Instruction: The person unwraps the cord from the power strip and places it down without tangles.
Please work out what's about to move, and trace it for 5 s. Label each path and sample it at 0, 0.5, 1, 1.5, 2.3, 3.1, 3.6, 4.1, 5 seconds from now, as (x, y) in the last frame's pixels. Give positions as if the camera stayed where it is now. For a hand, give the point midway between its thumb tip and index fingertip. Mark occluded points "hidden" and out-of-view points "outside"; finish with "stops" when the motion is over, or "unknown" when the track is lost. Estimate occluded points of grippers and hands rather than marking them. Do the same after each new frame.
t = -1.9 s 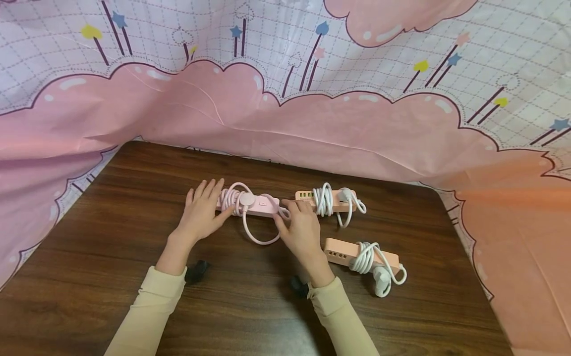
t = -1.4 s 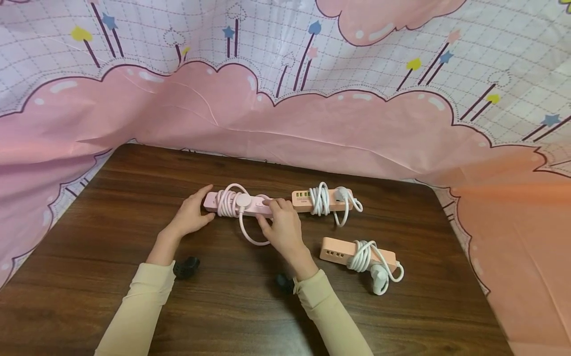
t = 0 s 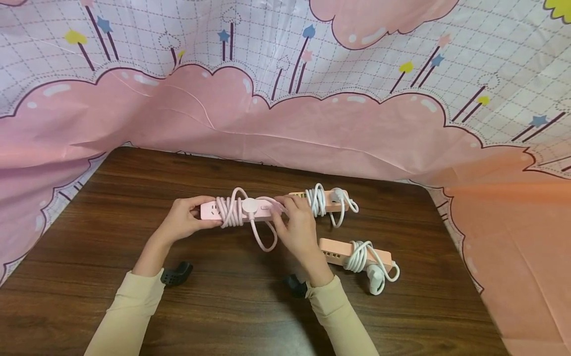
pink power strip: (240, 211) (250, 211) (273, 215) (288, 216) (295, 217) (294, 222) stops
left hand: (224, 212) (230, 213) (251, 217) (265, 217) (271, 216) (273, 222) stops
right hand: (278, 204) (278, 206) (287, 210) (302, 209) (306, 210) (306, 221) (304, 224) (307, 226) (304, 229)

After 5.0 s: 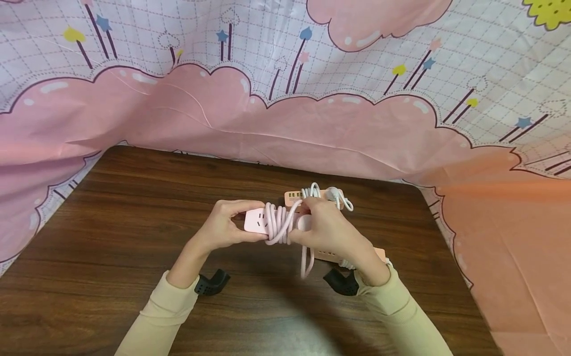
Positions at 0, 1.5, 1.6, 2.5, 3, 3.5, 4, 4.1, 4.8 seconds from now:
pink power strip: (290, 222) (276, 193) (277, 196) (279, 207) (272, 211) (258, 202) (254, 191) (257, 196) (249, 193)
left hand: (268, 222) (246, 198) (247, 200) (248, 209) (240, 211) (227, 203) (224, 196) stops
right hand: (301, 226) (281, 277) (280, 278) (293, 202) (327, 197) (337, 214) (319, 246) (324, 234) (371, 249)

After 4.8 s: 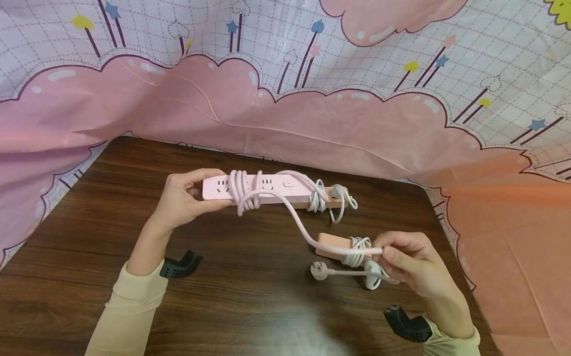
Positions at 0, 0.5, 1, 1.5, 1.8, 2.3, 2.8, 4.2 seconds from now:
pink power strip: (257, 188) (252, 178) (250, 181) (271, 188) (275, 187) (276, 188) (270, 217) (239, 178)
left hand: (231, 191) (223, 182) (222, 184) (242, 188) (247, 188) (246, 189) (241, 206) (212, 181)
right hand: (380, 249) (399, 275) (400, 277) (377, 300) (343, 270) (287, 247) (342, 207) (429, 271)

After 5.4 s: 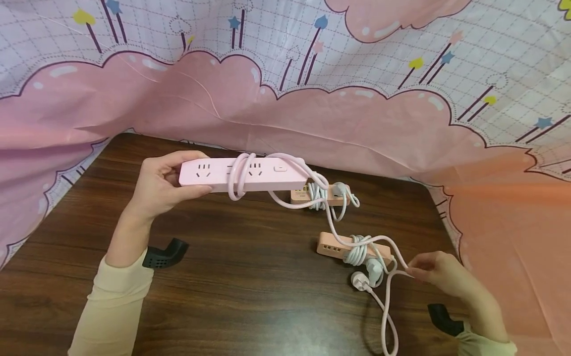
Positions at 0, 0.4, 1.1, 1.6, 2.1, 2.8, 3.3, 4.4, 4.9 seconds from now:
pink power strip: (244, 173) (262, 176) (264, 195) (237, 175) (217, 179) (146, 189) (130, 180) (155, 179) (159, 178)
left hand: (215, 176) (230, 179) (235, 191) (210, 178) (194, 182) (123, 191) (108, 184) (140, 183) (141, 183)
right hand: (407, 269) (352, 228) (355, 195) (369, 246) (478, 208) (501, 221) (479, 193) (402, 195) (385, 198)

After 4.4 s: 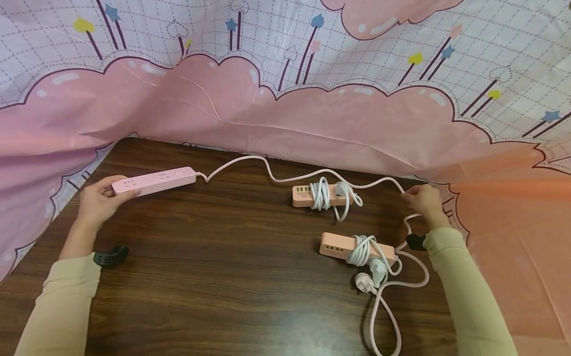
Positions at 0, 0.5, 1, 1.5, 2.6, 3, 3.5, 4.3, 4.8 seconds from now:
pink power strip: (155, 182) (159, 180) (160, 187) (163, 187) (173, 190) stops
left hand: (142, 186) (144, 185) (146, 198) (164, 190) (304, 229) (340, 250) (343, 250) (354, 232) (353, 245)
right hand: (406, 194) (389, 197) (379, 195) (393, 206) (402, 250) (396, 252) (392, 251) (398, 252) (402, 249)

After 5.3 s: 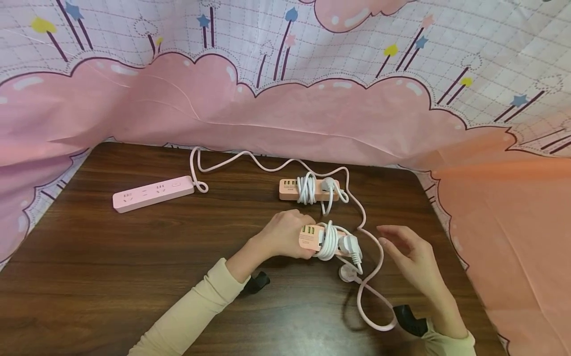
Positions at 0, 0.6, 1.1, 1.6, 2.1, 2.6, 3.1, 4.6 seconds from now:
peach power strip with white cord: (329, 240) (302, 221) (306, 218) (311, 221) (303, 209) (276, 195) (272, 202) (235, 204)
left hand: (317, 238) (288, 223) (288, 221) (293, 222) (285, 212) (256, 199) (252, 204) (217, 200)
right hand: (381, 233) (330, 223) (335, 213) (332, 220) (337, 205) (358, 199) (418, 160) outside

